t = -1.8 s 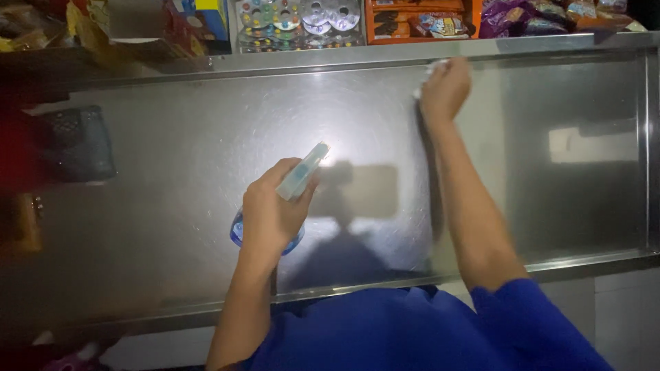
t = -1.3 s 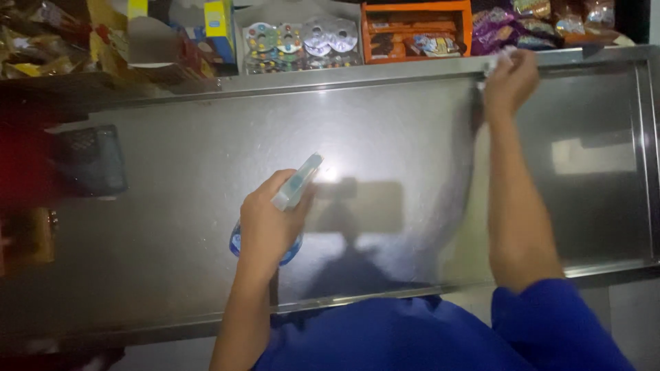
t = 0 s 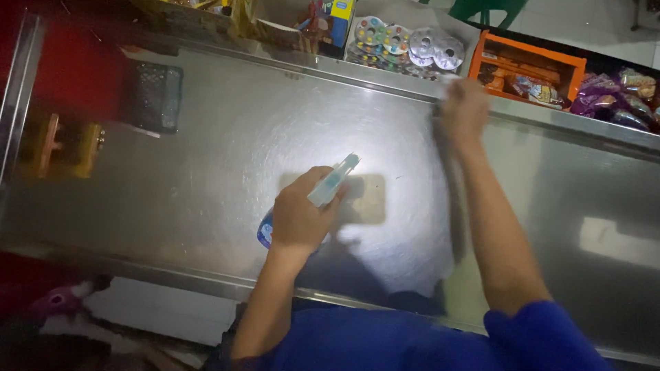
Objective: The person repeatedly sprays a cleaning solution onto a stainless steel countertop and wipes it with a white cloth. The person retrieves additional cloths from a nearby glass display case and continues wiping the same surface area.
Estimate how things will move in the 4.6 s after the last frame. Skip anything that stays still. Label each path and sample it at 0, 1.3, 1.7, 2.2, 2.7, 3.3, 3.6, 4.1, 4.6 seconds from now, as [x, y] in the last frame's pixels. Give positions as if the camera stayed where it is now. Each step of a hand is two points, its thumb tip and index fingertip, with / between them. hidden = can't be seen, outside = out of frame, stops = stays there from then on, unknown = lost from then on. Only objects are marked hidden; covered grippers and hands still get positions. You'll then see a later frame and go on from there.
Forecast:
blue spray bottle with translucent trigger head: [321, 194] [323, 193] [331, 196] [332, 201] [329, 202] [308, 211] [300, 210] [295, 211] [290, 209]
small white cloth: [448, 87] [537, 145] [537, 160] [536, 179] [353, 211] [444, 202] [313, 238] [455, 252] [322, 248]
left hand: [346, 187]/[336, 174] [345, 193]/[341, 181] [360, 197]/[346, 185] [358, 207]/[349, 192] [357, 207]/[345, 192] [337, 214]/[325, 200] [326, 211]/[315, 198] [321, 212]/[311, 197] [313, 207]/[302, 196]
right hand: [451, 91]/[450, 91] [541, 147]/[542, 147] [354, 183]/[347, 175] [543, 181]/[537, 184] [357, 221]/[350, 211] [447, 215]/[444, 218] [324, 234]/[320, 233] [459, 254]/[458, 258] [335, 252]/[337, 258]

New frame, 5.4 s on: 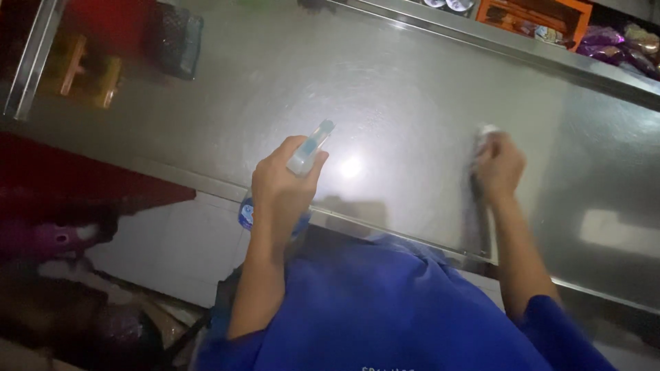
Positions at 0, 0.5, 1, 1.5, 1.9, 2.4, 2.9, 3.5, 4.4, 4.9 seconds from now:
blue spray bottle with translucent trigger head: [301, 161] [309, 153] [315, 152] [355, 149] [387, 139] [398, 132] [394, 119] [392, 116] [388, 86] [367, 74]
small white cloth: [484, 137] [335, 181] [506, 133] [437, 128] [531, 92] [547, 83] [551, 70] [558, 53] [525, 44] [524, 46]
left hand: [327, 157]/[313, 146] [344, 146]/[328, 134] [351, 150]/[338, 140] [386, 144]/[374, 135] [417, 135]/[407, 122] [423, 127]/[418, 109] [423, 115]/[416, 102] [419, 111]/[412, 94] [430, 69]/[423, 59] [445, 41]/[431, 32]
right hand: [492, 145]/[486, 141] [337, 188]/[336, 188] [511, 136]/[511, 135] [445, 131]/[440, 127] [533, 98]/[535, 92] [558, 85]/[550, 85] [461, 75]/[455, 80] [564, 54]/[562, 54] [535, 43]/[535, 39] [532, 44]/[531, 42]

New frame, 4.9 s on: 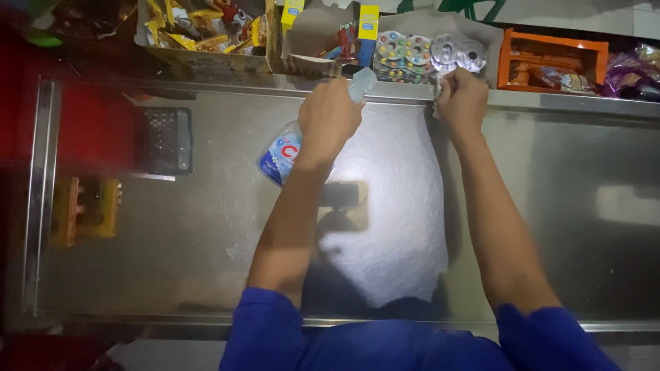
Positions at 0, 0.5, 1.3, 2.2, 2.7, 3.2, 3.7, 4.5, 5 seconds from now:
blue spray bottle with translucent trigger head: [294, 147] [319, 136] [286, 196] [302, 185] [302, 188] [302, 188] [302, 187] [306, 189] [307, 194]
small white cloth: [440, 87] [407, 93] [355, 68] [370, 81] [361, 81] [364, 84] [367, 83] [381, 87] [348, 85]
left hand: [358, 104]/[344, 98] [350, 124]/[333, 117] [310, 171]/[301, 166] [319, 176]/[307, 154] [319, 171]/[310, 156] [315, 167]/[310, 156] [318, 170]/[311, 156] [327, 167]/[318, 153] [324, 175]/[318, 165]
right hand: [447, 84]/[445, 83] [407, 99]/[407, 95] [362, 74]/[357, 70] [374, 67]/[375, 65] [362, 53]/[361, 56] [366, 54]/[363, 55] [369, 58]/[368, 57] [385, 86]/[381, 81] [354, 79]/[348, 82]

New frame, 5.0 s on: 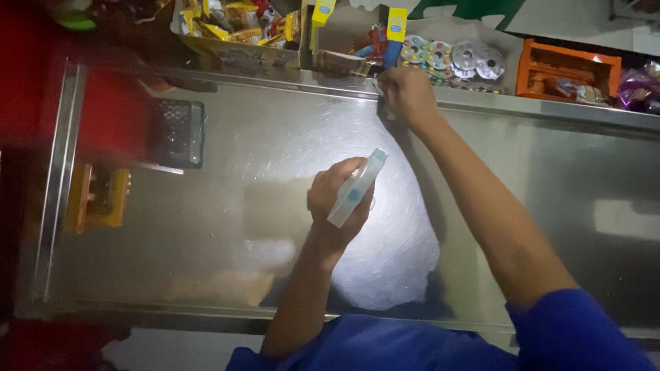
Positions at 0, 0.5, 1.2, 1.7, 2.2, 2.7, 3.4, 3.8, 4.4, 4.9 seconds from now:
small white cloth: [381, 90] [415, 90] [400, 90] [406, 100] [409, 93] [407, 97] [412, 82] [407, 83] [396, 90] [389, 80]
right hand: [387, 83]/[380, 86] [414, 84]/[417, 82] [399, 84]/[403, 87] [412, 92]/[408, 96] [419, 98]/[408, 76] [417, 106]/[407, 84] [422, 86]/[423, 84] [404, 98]/[410, 91] [400, 86]/[394, 88] [388, 91]/[388, 92]

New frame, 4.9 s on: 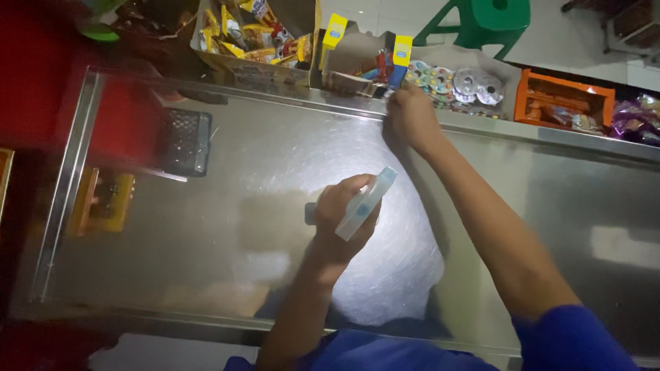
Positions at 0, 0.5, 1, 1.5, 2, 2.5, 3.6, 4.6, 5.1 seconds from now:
blue spray bottle with translucent trigger head: [361, 208] [323, 178] [296, 183] [304, 169] [311, 159] [320, 151] [351, 176] [359, 185] [360, 187]
small white cloth: [392, 97] [402, 101] [423, 106] [434, 111] [435, 112] [435, 116] [401, 97] [402, 100] [397, 92]
left hand: [385, 193]/[378, 176] [362, 156]/[355, 147] [365, 138]/[355, 131] [369, 124]/[360, 124] [377, 110]/[369, 113] [384, 100]/[377, 104] [373, 158]/[365, 150] [383, 168]/[377, 157] [381, 171]/[375, 159]
right hand: [391, 106]/[390, 108] [403, 106]/[403, 109] [435, 114]/[431, 116] [436, 117]/[435, 121] [435, 116]/[435, 120] [438, 119]/[435, 122] [401, 112]/[404, 109] [401, 109]/[399, 100] [400, 98]/[399, 96]

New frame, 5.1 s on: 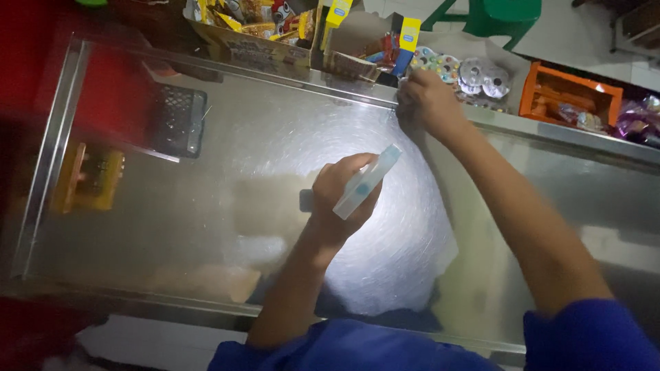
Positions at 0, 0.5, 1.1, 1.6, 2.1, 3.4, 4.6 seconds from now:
blue spray bottle with translucent trigger head: [361, 188] [360, 190] [361, 189] [360, 191] [354, 196] [302, 259] [301, 268]
small white cloth: [402, 89] [399, 93] [408, 94] [450, 104] [363, 94] [317, 123] [450, 204]
left hand: [384, 172]/[378, 159] [384, 176]/[382, 161] [384, 177]/[376, 161] [380, 176]/[375, 166] [376, 177]/[368, 168] [326, 242]/[319, 234] [329, 260]/[317, 238]
right hand: [404, 95]/[404, 93] [397, 104]/[399, 103] [408, 106]/[411, 109] [447, 109]/[447, 112] [354, 114]/[359, 106] [316, 132]/[318, 133] [457, 204]/[450, 203]

